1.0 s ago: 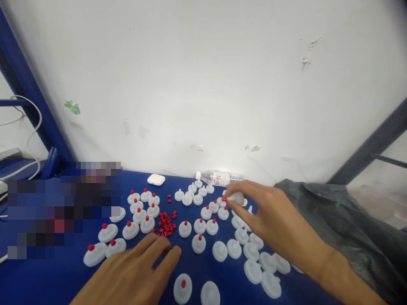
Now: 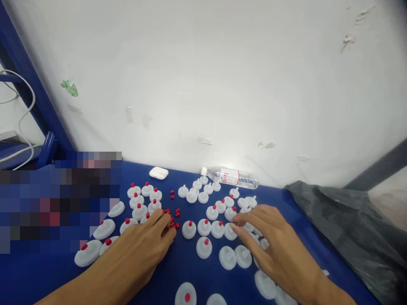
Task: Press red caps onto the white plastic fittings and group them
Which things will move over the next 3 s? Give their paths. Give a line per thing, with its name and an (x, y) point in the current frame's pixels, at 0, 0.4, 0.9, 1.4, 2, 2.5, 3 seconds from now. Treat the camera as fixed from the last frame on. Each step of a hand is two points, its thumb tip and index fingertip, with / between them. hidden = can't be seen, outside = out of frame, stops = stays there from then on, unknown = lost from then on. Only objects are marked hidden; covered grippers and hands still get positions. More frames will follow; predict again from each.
white plastic fitting: (228, 257) (228, 257) (217, 259) (213, 273) (218, 287) (222, 270) (224, 257)
small red cap: hidden hidden hidden hidden (198, 280) (202, 271) (206, 263)
left hand: (150, 243)/(171, 238) (160, 245)/(179, 242) (179, 261)/(194, 253) (173, 291)/(200, 286) (177, 289)/(200, 274) unknown
right hand: (238, 226)/(231, 225) (224, 262)/(224, 251) (220, 267)/(213, 244) (215, 285)/(209, 255) (215, 304)/(210, 263) unknown

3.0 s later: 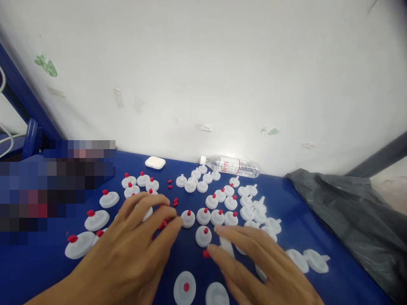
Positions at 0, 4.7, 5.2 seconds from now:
white plastic fitting: (225, 247) (217, 251) (217, 251)
small red cap: (206, 253) (220, 247) (220, 247)

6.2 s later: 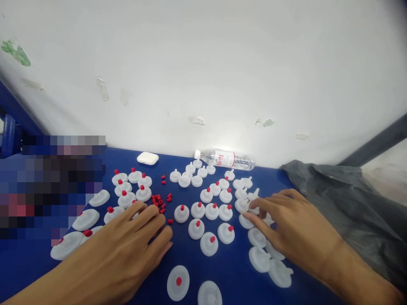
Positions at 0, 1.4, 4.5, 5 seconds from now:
white plastic fitting: (246, 220) (256, 220) (245, 206) (239, 220)
small red cap: hidden hidden (248, 203) (244, 215)
left hand: (165, 243)/(166, 243) (157, 248)/(181, 246) unknown
right hand: (246, 210)/(251, 210) (255, 219)/(255, 215) (251, 204)/(249, 207) (255, 224)/(254, 222)

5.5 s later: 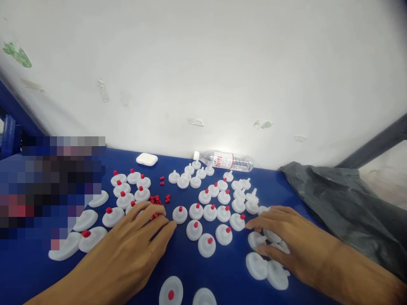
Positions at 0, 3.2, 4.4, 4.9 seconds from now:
white plastic fitting: (256, 241) (235, 234) (240, 236) (240, 236)
small red cap: hidden (219, 240) (246, 231) (246, 231)
left hand: (157, 238)/(178, 233) (163, 231)/(173, 237) (154, 223)/(164, 219) (146, 228)/(163, 218)
right hand: (259, 234)/(248, 231) (237, 254)/(219, 237) (262, 199)/(262, 199) (258, 207)/(260, 204)

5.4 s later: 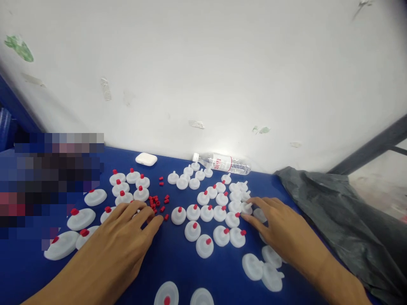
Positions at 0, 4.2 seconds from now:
white plastic fitting: (248, 208) (222, 255)
white plastic fitting: (252, 266) (252, 252)
right hand: (247, 213)/(248, 203) (250, 255)/(250, 240)

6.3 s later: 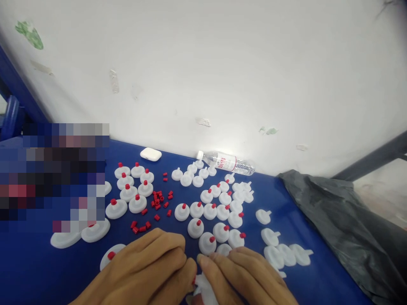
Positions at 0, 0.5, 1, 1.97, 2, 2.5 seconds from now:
white plastic fitting: hidden hidden (266, 210) (244, 234) stops
white plastic fitting: (263, 217) (263, 217) (263, 217) (261, 216) (261, 216) (261, 200)
small red cap: hidden hidden (264, 211) (250, 230) stops

